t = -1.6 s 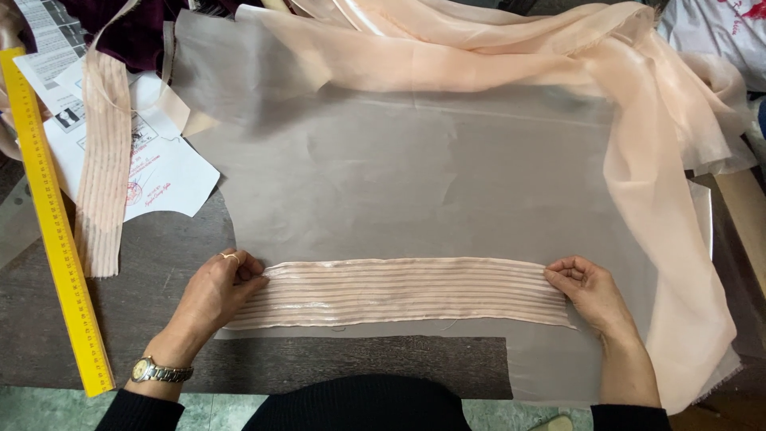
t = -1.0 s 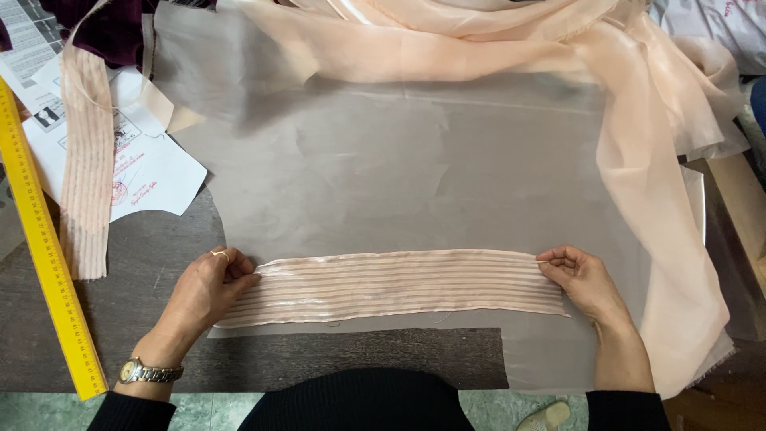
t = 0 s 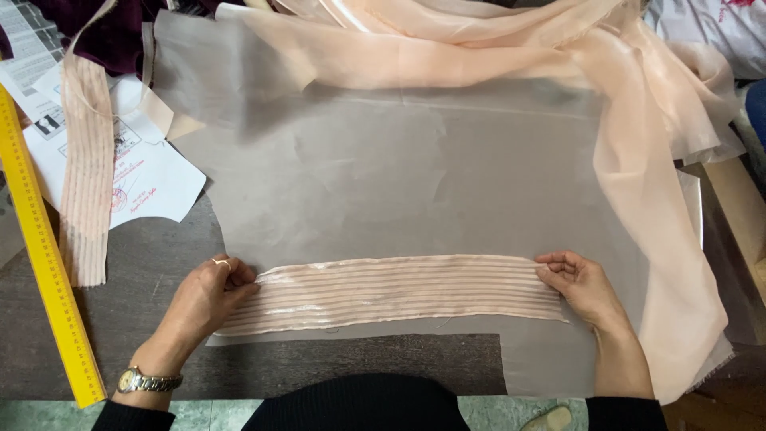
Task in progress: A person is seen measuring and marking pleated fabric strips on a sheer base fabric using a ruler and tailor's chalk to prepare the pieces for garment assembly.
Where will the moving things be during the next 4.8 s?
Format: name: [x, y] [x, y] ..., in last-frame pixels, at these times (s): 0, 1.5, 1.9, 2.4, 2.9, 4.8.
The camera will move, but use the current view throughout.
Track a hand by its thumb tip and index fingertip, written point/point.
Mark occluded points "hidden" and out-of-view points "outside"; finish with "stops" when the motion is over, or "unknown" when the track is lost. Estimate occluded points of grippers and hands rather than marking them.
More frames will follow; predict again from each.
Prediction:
pleated peach fabric strip: [390, 290] [439, 290] stops
large sheer peach fabric: [449, 180] [445, 165] [447, 162] [455, 165] [460, 171] [462, 98]
left hand: [254, 290]/[248, 286] [307, 278]/[290, 223] [315, 279]/[296, 224] [362, 314]/[359, 274] [283, 243]/[270, 245] outside
right hand: [538, 270]/[536, 262] outside/[760, 210] [614, 209]/[634, 184] [549, 212]/[568, 190] [591, 229]/[594, 229] outside

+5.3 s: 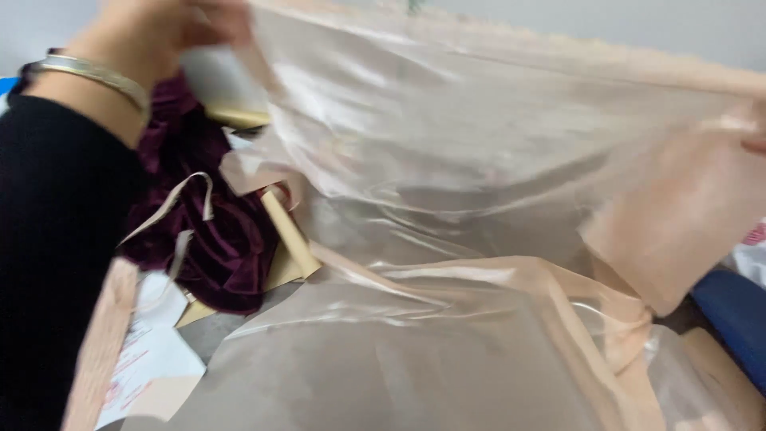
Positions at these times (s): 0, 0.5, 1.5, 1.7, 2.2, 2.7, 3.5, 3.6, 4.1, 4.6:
pleated peach fabric strip: outside outside outside outside outside outside outside [367, 411] outside outside
large sheer peach fabric: [461, 257] [457, 272] [406, 354] [404, 360] [392, 388] [414, 401] [401, 407] stops

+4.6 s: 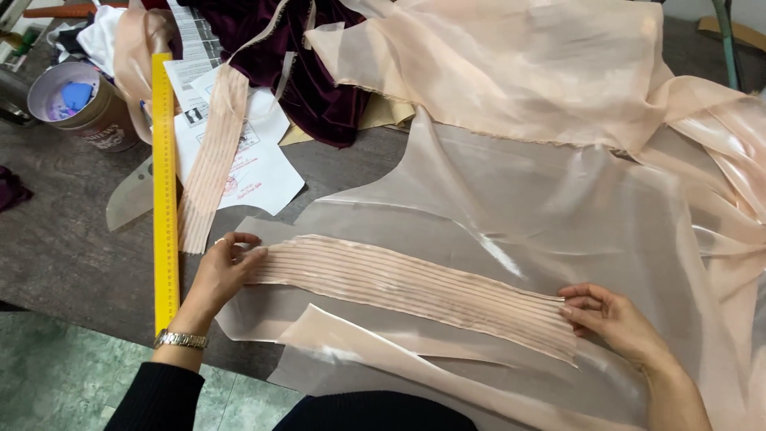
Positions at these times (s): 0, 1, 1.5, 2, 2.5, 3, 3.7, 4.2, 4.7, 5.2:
pleated peach fabric strip: [405, 283] [375, 286] [375, 265] [381, 245] [390, 258] [390, 258] [384, 268] [375, 273] [374, 275] [364, 274]
large sheer peach fabric: [527, 210] [526, 204] [529, 201] [524, 190] [518, 193] [503, 202] stops
left hand: [264, 253]/[260, 245] [311, 261]/[318, 234] [352, 234]/[355, 203] [357, 215]/[357, 186] [313, 324]/[313, 314] [245, 297]/[239, 299] [231, 250]/[217, 259] [203, 272]/[198, 267] [216, 265]/[197, 251] [281, 263]/[266, 228]
right hand: [564, 312]/[558, 299] [584, 265]/[572, 256] [569, 223]/[569, 213] [596, 167]/[603, 159] [547, 317]/[552, 326] [550, 355]/[567, 372] [527, 298]/[538, 300] [526, 293]/[535, 291] [535, 289]/[545, 283] [485, 299]/[499, 263]

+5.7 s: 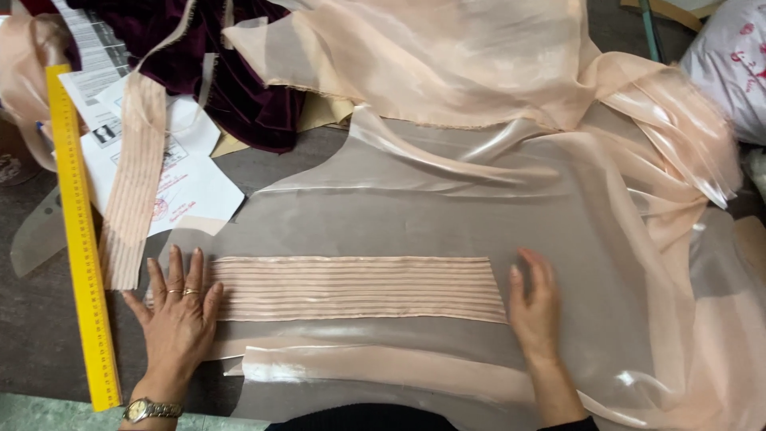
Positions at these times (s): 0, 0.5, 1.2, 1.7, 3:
large sheer peach fabric: [449, 198] [449, 198] [449, 198] [449, 198] [479, 104]
left hand: [221, 287]/[198, 248] [250, 289]/[233, 247] [275, 294]/[258, 251] [221, 289]/[196, 251] [265, 13]/[273, 6]
right hand: [513, 272]/[516, 253] [479, 292]/[495, 297] [446, 292]/[454, 253] [462, 296]/[471, 256] [559, 71]/[556, 65]

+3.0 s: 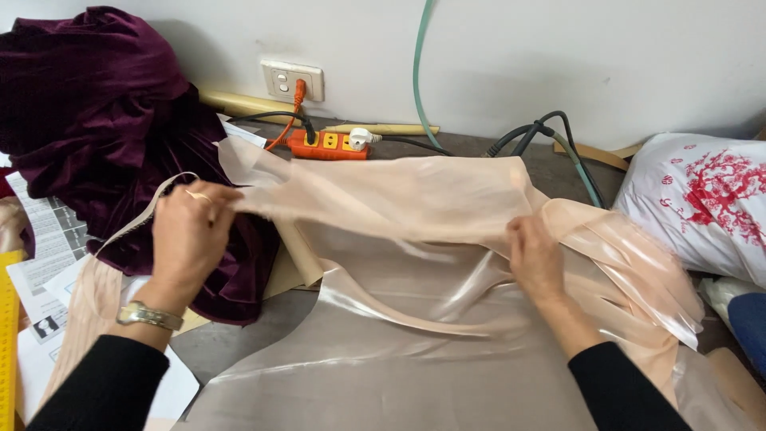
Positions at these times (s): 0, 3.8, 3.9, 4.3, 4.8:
large sheer peach fabric: [443, 293] hidden [445, 377] [440, 385] [440, 385]
left hand: [232, 208]/[240, 202] outside outside outside outside/[96, 425]

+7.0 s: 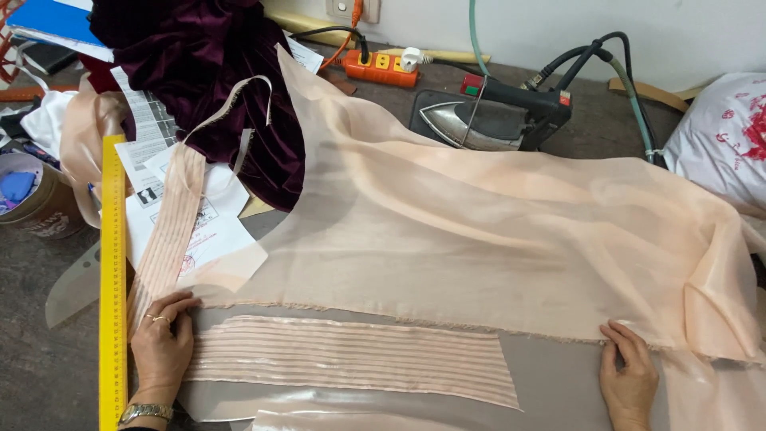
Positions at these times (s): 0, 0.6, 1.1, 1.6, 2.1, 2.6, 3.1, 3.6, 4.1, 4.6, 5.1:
left hand: [185, 312]/[197, 300] [182, 314]/[197, 301] [182, 313]/[196, 301] [180, 317]/[196, 303] [183, 314]/[197, 302] [182, 314]/[196, 302] [149, 314]/[161, 297] [146, 354]/[153, 342] [176, 348]/[167, 339] [189, 348]/[175, 339] [194, 351]/[180, 338]

